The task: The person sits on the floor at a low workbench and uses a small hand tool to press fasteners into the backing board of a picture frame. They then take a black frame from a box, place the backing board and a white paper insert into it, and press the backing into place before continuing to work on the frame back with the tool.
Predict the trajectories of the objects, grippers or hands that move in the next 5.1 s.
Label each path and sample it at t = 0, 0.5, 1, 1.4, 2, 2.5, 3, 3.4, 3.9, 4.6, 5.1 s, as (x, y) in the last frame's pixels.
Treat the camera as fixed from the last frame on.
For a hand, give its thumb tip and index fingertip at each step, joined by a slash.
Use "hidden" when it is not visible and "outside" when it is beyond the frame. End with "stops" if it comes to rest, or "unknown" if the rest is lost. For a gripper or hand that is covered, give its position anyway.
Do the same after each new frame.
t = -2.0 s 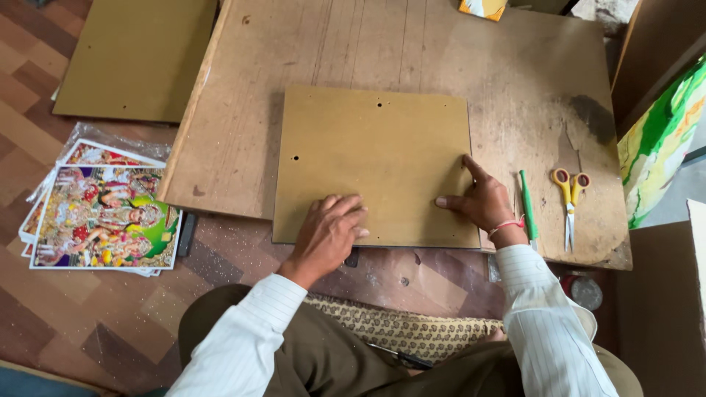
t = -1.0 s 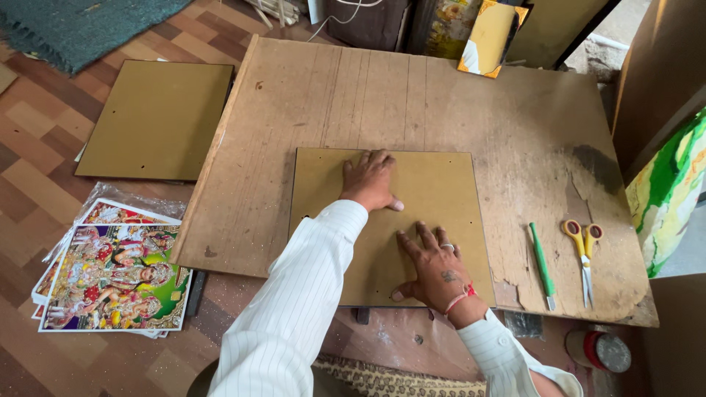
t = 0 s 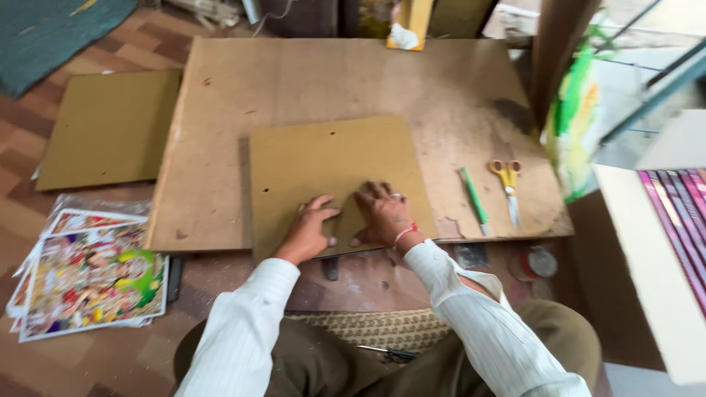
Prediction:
left hand: (335, 244)/(338, 211) (330, 243)/(336, 208) (329, 235)/(336, 208) (335, 228)/(342, 206) (338, 222)/(346, 205) (337, 217)/(346, 198) (341, 228)/(346, 200) (341, 231)/(342, 202) (341, 228)/(346, 194) (336, 224)/(345, 202) (324, 223)/(340, 203)
right hand: (357, 246)/(356, 196) (518, 201)/(520, 199) (392, 285)/(388, 270) (361, 252)/(376, 237) (363, 252)/(369, 248) (357, 250)/(363, 242) (366, 251)/(369, 243) (365, 251)/(367, 245) (369, 239)/(368, 232) (350, 234)/(346, 229) (343, 228)/(338, 227)

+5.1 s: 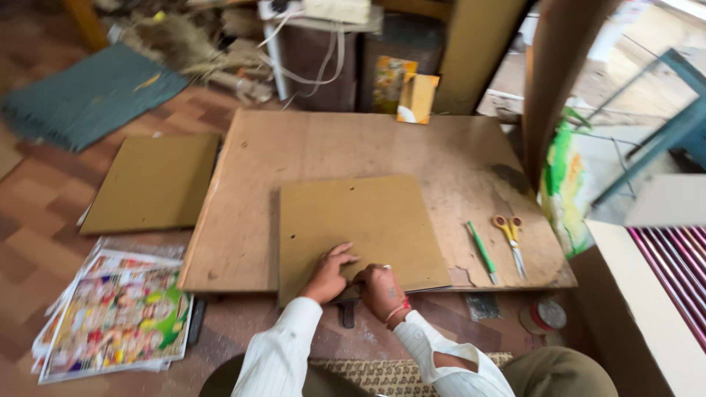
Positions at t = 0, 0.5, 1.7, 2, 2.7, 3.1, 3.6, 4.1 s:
small black-handled screwdriver: outside outside (421, 333) (387, 280) (361, 271) stops
left hand: (340, 278)/(355, 258) (337, 284)/(350, 262) (355, 284)/(351, 279) (355, 284)/(352, 279) (353, 285)/(359, 279) stops
right hand: (359, 282)/(355, 281) (358, 282)/(353, 279) (412, 340)/(408, 323) (396, 284)/(395, 272) (374, 267)/(370, 245) (371, 268)/(369, 247) (361, 269)/(364, 248) (362, 267)/(366, 243)

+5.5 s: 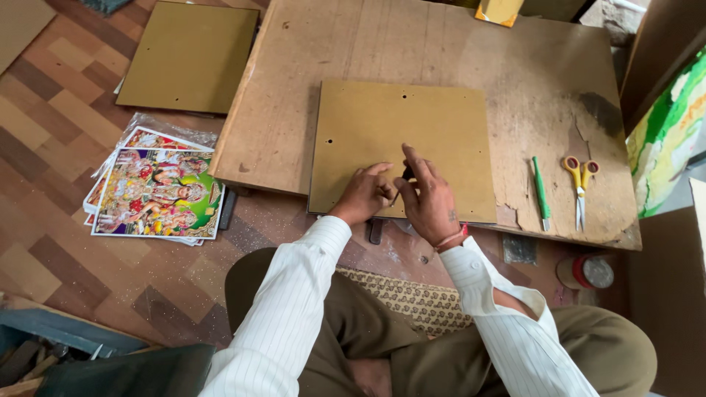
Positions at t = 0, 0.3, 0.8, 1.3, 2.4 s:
right hand: (400, 180)/(405, 146) (396, 179)/(409, 165) (396, 180)/(406, 160) (400, 177)/(404, 158) (401, 177)/(414, 167)

